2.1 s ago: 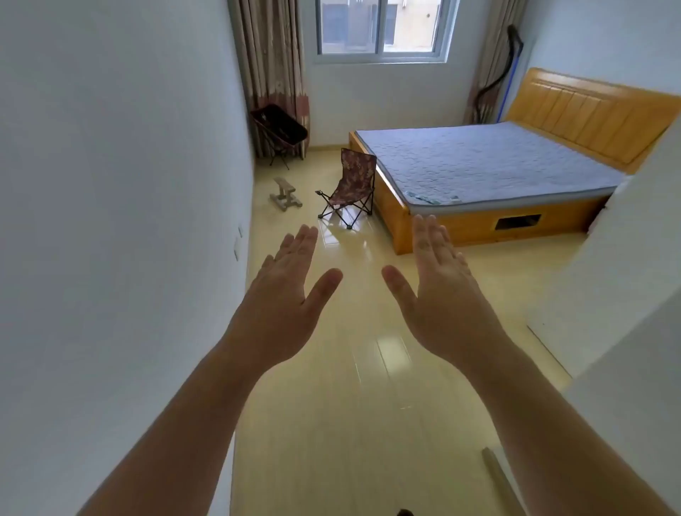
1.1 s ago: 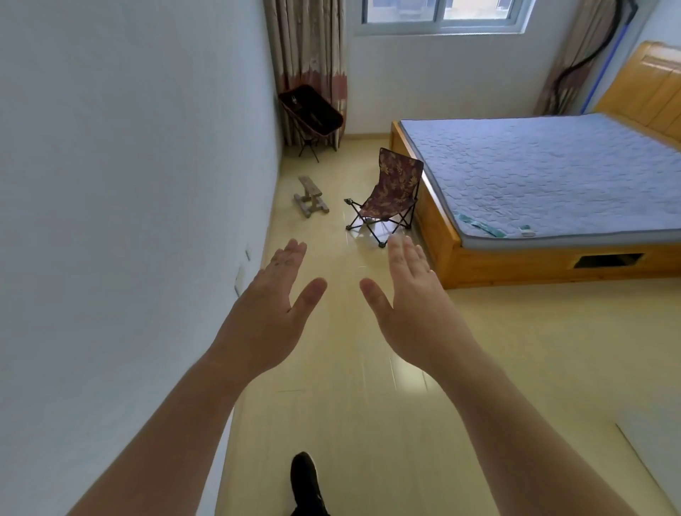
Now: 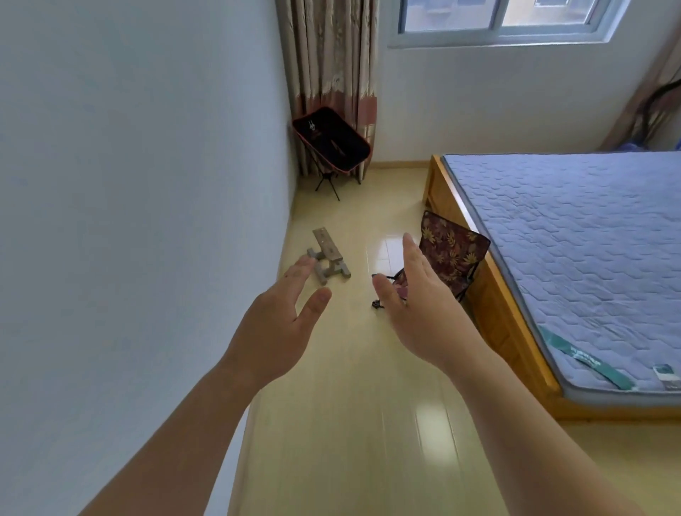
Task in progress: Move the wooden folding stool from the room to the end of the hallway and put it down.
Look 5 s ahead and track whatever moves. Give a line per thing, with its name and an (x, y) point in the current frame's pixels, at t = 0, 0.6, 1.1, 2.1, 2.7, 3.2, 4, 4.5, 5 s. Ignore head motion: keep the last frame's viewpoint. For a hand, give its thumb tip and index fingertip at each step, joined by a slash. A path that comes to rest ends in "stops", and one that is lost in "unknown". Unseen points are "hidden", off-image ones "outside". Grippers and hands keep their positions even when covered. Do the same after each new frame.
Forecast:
small wooden stool: (328, 251) (328, 251) (328, 251) (328, 251) (328, 251) (328, 251) (324, 250) (324, 232) (324, 178)
left hand: (328, 287)/(315, 250) (315, 148)/(313, 146) (316, 118)/(316, 120) (303, 134)/(305, 142) (311, 192)/(312, 201) (318, 228)/(319, 230) (324, 237)/(324, 241) (322, 217)/(323, 221) (320, 161)/(320, 165)
right hand: (373, 274)/(406, 228) (345, 148)/(365, 127) (337, 119)/(351, 109) (312, 127)/(319, 127) (326, 188)/(328, 194) (329, 227)/(332, 233) (327, 238)/(329, 244) (328, 218)/(329, 225) (330, 161)/(330, 171)

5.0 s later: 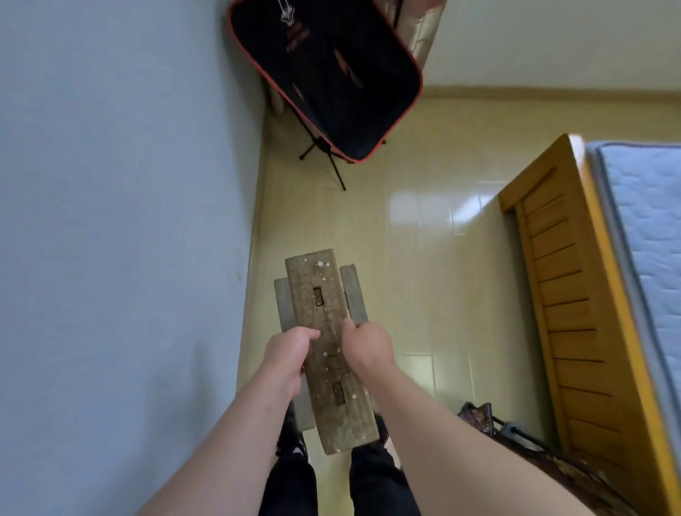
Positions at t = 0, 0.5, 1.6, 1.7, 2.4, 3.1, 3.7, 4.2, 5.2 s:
small wooden stool: (329, 343) (370, 270) hidden hidden hidden hidden hidden hidden hidden
left hand: (320, 336)/(320, 338) (372, 237)/(374, 243) unknown
right hand: (351, 317)/(349, 340) (435, 231)/(407, 285) unknown

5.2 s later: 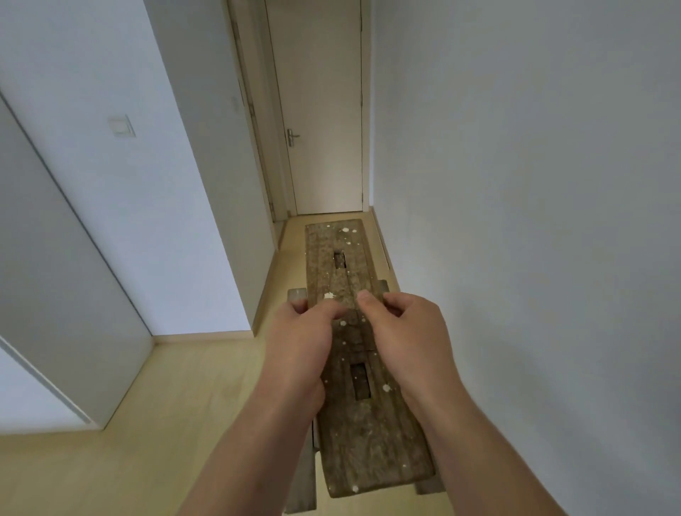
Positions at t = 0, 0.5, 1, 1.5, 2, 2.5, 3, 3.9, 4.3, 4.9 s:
small wooden stool: (351, 332) (326, 216) (340, 172) (339, 152) (342, 139) (345, 128) (338, 123) (340, 119) (336, 120) (335, 130)
left hand: (349, 306)/(343, 301) (325, 198)/(322, 198) (340, 161)/(341, 162) (339, 142)/(339, 146) (341, 130)/(341, 133) (344, 121)/(343, 124) (337, 117)/(337, 120) (339, 115)/(339, 116) (334, 116)/(334, 118) (333, 126)/(333, 127)
right hand: (363, 287)/(361, 306) (333, 194)/(332, 206) (345, 158)/(343, 166) (343, 138)/(342, 147) (345, 127)/(344, 135) (348, 118)/(347, 125) (341, 116)/(340, 121) (343, 113)/(342, 116) (337, 116)/(337, 119) (335, 128)/(335, 131)

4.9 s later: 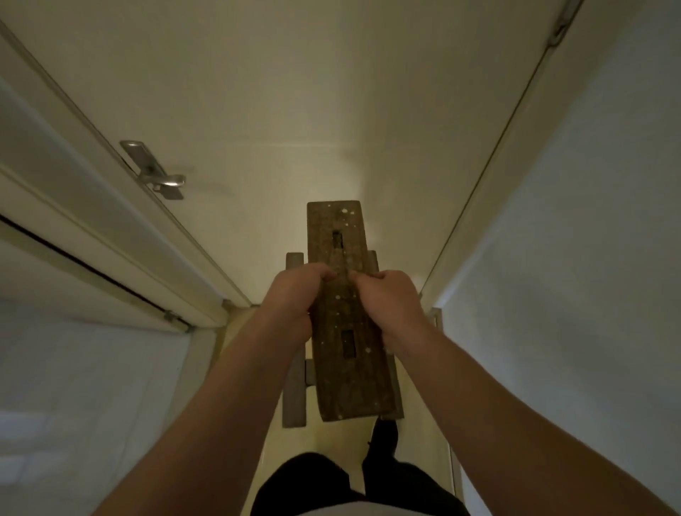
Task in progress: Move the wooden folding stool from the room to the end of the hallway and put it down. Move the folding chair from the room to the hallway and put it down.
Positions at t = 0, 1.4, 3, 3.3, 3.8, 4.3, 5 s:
small wooden stool: (344, 300) (402, 334) (397, 339) (397, 339) (397, 336) (397, 334) (400, 330)
left hand: (335, 276)/(337, 279) (400, 324)/(401, 329) (390, 331)/(392, 334) (389, 334)/(391, 335) (389, 331)/(392, 331) (391, 324)/(392, 325) (409, 237)/(411, 225)
right hand: (350, 271)/(348, 287) (402, 326)/(405, 335) (404, 338)/(402, 340) (404, 340)/(402, 342) (403, 335)/(400, 340) (402, 329)/(401, 332) (424, 241)/(424, 235)

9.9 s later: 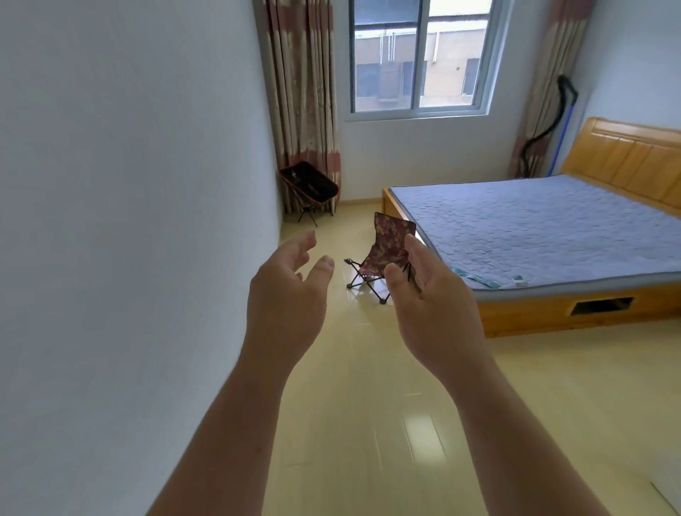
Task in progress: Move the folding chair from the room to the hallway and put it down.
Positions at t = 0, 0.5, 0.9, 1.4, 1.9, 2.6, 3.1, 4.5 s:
left hand: (328, 255)/(317, 226) (334, 193)/(328, 175) (323, 160)/(319, 143) (310, 139)/(307, 128) (313, 132)/(312, 123) (302, 110)/(303, 105) (325, 109)/(326, 103) (390, 119)/(396, 117)
right hand: (391, 264)/(407, 230) (358, 198)/(370, 180) (341, 163)/(348, 145) (325, 143)/(332, 129) (322, 132)/(328, 121) (311, 112)/(315, 103) (331, 112)/(336, 105) (389, 123)/(395, 120)

